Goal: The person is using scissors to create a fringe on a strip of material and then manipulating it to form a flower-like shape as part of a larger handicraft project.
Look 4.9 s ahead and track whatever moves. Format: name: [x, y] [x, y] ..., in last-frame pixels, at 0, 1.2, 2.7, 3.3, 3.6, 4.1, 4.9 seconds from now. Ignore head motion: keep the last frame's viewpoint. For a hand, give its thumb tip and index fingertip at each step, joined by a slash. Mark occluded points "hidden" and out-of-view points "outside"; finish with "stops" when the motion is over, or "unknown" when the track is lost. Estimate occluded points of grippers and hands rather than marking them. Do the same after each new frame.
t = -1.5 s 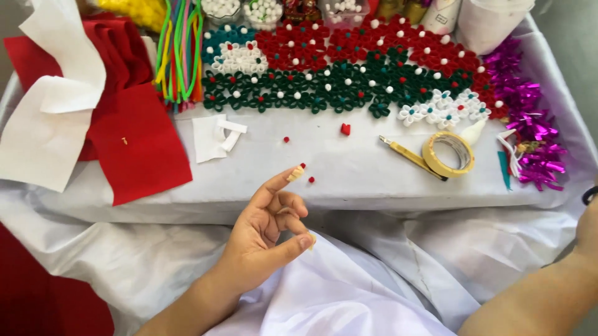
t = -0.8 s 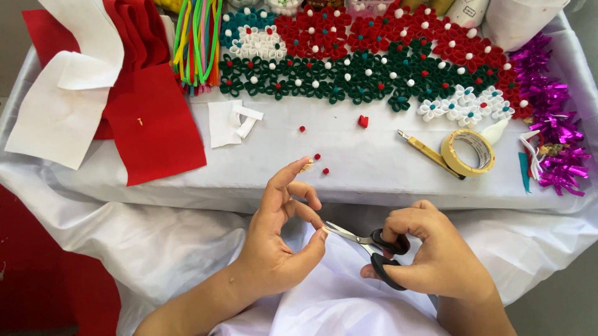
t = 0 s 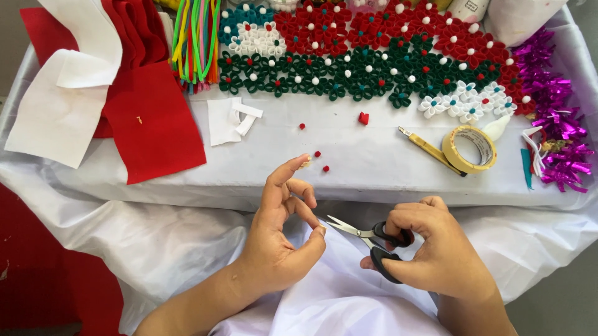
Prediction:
black-handled scissors: [370, 239] [367, 239] [376, 233] [385, 247] [385, 246] [375, 244] [381, 237]
short strip of yellow tape: [321, 230] [324, 227] [336, 269] [331, 265] [328, 228] [333, 229] [336, 246]
row of small yellow tape pieces: [305, 163] [308, 164] [352, 194] [349, 197] [311, 164] [310, 166] [321, 166]
left hand: [316, 229]/[305, 161] [319, 230]/[308, 162] [334, 271]/[353, 193] [329, 265]/[350, 195] [328, 233]/[313, 160] [329, 235]/[313, 161] [333, 244]/[323, 164]
right hand: [363, 269]/[405, 250] [358, 269]/[401, 251] [359, 253]/[406, 242] [380, 276]/[398, 257] [381, 279]/[415, 253] [370, 276]/[410, 253] [372, 261]/[417, 246]

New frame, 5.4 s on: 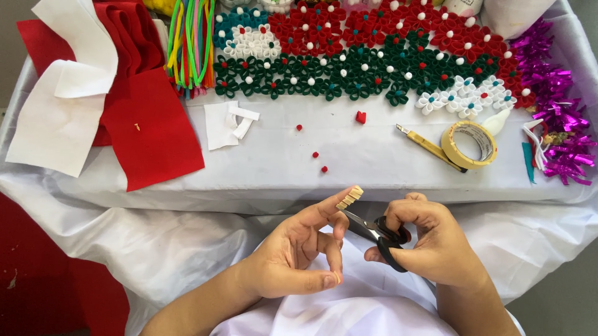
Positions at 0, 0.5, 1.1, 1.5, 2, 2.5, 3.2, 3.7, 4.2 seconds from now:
black-handled scissors: [378, 235] [388, 249] [380, 243] [376, 242] [376, 239] [377, 231] [392, 247] [379, 247] [378, 243]
short strip of yellow tape: [338, 278] [338, 274] [334, 230] [332, 230] [333, 226] [344, 278] [340, 283] [335, 232] [335, 228]
row of small yellow tape pieces: [350, 197] [352, 204] [299, 174] [299, 175] [300, 173] [348, 192] [356, 211] [296, 177] [294, 177]
left hand: [338, 282]/[352, 193] [337, 279]/[353, 201] [330, 238]/[306, 169] [330, 235]/[306, 170] [328, 234]/[307, 170] [340, 282]/[349, 186] [338, 287]/[357, 204] [332, 238]/[305, 171] [332, 236]/[302, 174]
right hand: [364, 260]/[408, 243] [384, 274]/[399, 256] [378, 277]/[413, 249] [371, 274]/[410, 250] [372, 265]/[417, 246] [364, 256]/[410, 240] [381, 270]/[401, 253] [376, 279]/[409, 250] [374, 275]/[413, 250]

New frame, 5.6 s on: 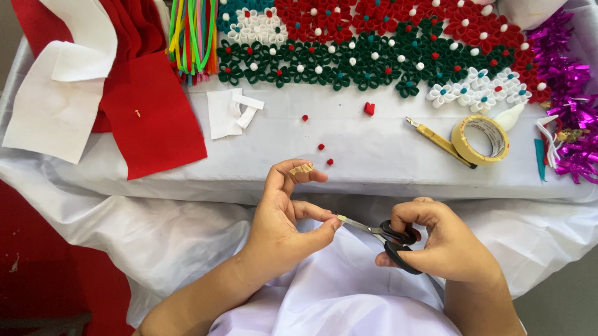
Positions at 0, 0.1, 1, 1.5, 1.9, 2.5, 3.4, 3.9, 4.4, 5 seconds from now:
short strip of yellow tape: [339, 219] [339, 218] [339, 218] [340, 282] [338, 287] [342, 248] [339, 223] [340, 225] [342, 286] [342, 292]
row of small yellow tape pieces: [301, 169] [300, 169] [302, 170] [354, 182] [360, 193] [330, 168] [302, 169] [309, 161] [353, 193] [358, 201]
left hand: [337, 225]/[311, 171] [335, 226]/[311, 169] [336, 225]/[312, 170] [339, 283]/[352, 175] [337, 290]/[362, 187] [339, 250]/[332, 164] [338, 231]/[312, 165] [339, 234]/[316, 158] [339, 288]/[358, 184] [339, 294]/[365, 194]
right hand: [376, 262]/[414, 245] [375, 261]/[413, 245] [373, 258]/[413, 242] [365, 249]/[411, 234] [369, 256]/[404, 240] [387, 274]/[410, 246] [375, 268]/[413, 248] [374, 260]/[417, 241] [360, 254]/[406, 235] [367, 262]/[404, 244]

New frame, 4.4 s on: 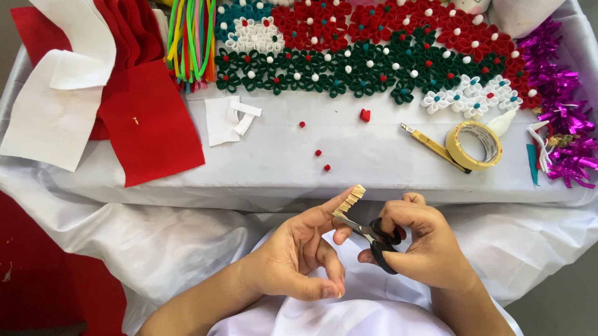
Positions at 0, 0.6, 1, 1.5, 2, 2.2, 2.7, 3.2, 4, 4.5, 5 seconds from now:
black-handled scissors: [371, 234] [375, 242] [383, 250] [381, 245] [379, 240] [380, 240] [380, 240] [379, 240] stops
short strip of yellow tape: [339, 294] [340, 300] [339, 299] [338, 231] [338, 227] [339, 226] [338, 225] [337, 225] [339, 225] [338, 220] [337, 219]
row of small yellow tape pieces: [349, 201] [355, 209] [356, 211] [293, 167] [293, 167] [295, 169] [294, 169] [294, 172] stops
left hand: [337, 296]/[355, 192] [337, 302]/[361, 202] [335, 301]/[359, 202] [334, 235]/[301, 157] [335, 235]/[302, 159] [337, 239]/[306, 162] [333, 233]/[303, 164] [331, 228]/[305, 173] [333, 231]/[308, 179] [332, 224]/[305, 176] [332, 224]/[307, 177]
right hand: [358, 261]/[402, 242] [364, 270]/[401, 250] [391, 272]/[396, 259] [378, 279]/[413, 250] [375, 270]/[416, 249] [378, 269]/[417, 251] [377, 273]/[414, 250] [376, 271]/[415, 249] [375, 266]/[414, 249] [370, 264]/[414, 249] [368, 264]/[414, 248]

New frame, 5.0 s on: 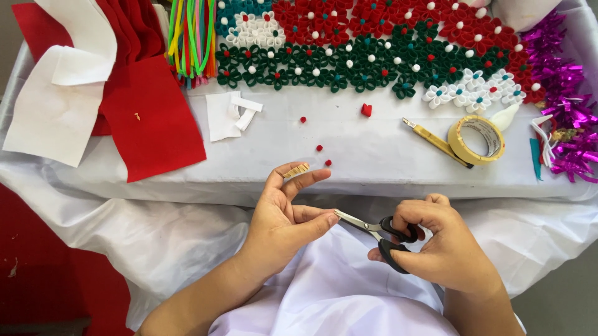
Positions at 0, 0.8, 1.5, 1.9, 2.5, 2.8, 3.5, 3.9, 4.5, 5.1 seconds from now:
black-handled scissors: [377, 231] [388, 226] [374, 235] [379, 243] [384, 244] [377, 238] [381, 240] [389, 260] [384, 269] [384, 275]
short strip of yellow tape: [336, 214] [341, 253] [335, 300] [333, 299] [334, 225] [334, 220] [336, 224] [339, 240] [332, 253] [331, 260]
row of small yellow tape pieces: [296, 171] [326, 168] [352, 200] [355, 209] [298, 163] [287, 163] [289, 168] [284, 184] [280, 195] [286, 196]
left hand: [331, 218]/[306, 171] [336, 250]/[326, 158] [331, 301]/[360, 190] [329, 299]/[362, 200] [328, 230]/[306, 155] [327, 225]/[297, 155] [330, 233]/[300, 164] [333, 267]/[299, 180] [333, 268]/[294, 192] [335, 276]/[300, 194]
right hand: [368, 258]/[414, 243] [371, 250]/[418, 240] [362, 263]/[404, 246] [386, 260]/[392, 258] [381, 277]/[406, 246] [373, 273]/[412, 246] [374, 270]/[414, 253] [386, 292]/[411, 266] [386, 301]/[407, 272] [388, 311]/[404, 276]

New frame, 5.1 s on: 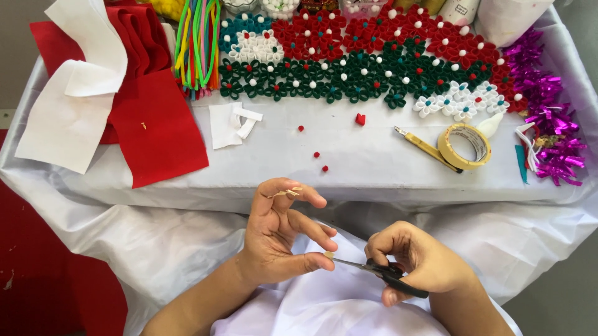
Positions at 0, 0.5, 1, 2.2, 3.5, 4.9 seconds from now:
black-handled scissors: [378, 271] [378, 271] [379, 270] [374, 273] [355, 231] [352, 249]
short strip of yellow tape: [328, 255] [328, 258] [326, 257] [326, 261] [322, 214] [320, 226]
row of small yellow tape pieces: [285, 193] [288, 192] [285, 189] [291, 193] [338, 191] [340, 203]
left hand: [332, 268]/[298, 190] [332, 271]/[300, 188] [327, 272]/[298, 184] [331, 277]/[303, 189] [322, 225]/[343, 179] [314, 236]/[352, 189]
right hand: [383, 302]/[397, 271] [384, 304]/[398, 271] [388, 306]/[398, 272] [373, 309]/[399, 275] [337, 247]/[383, 244] [341, 278]/[385, 259]

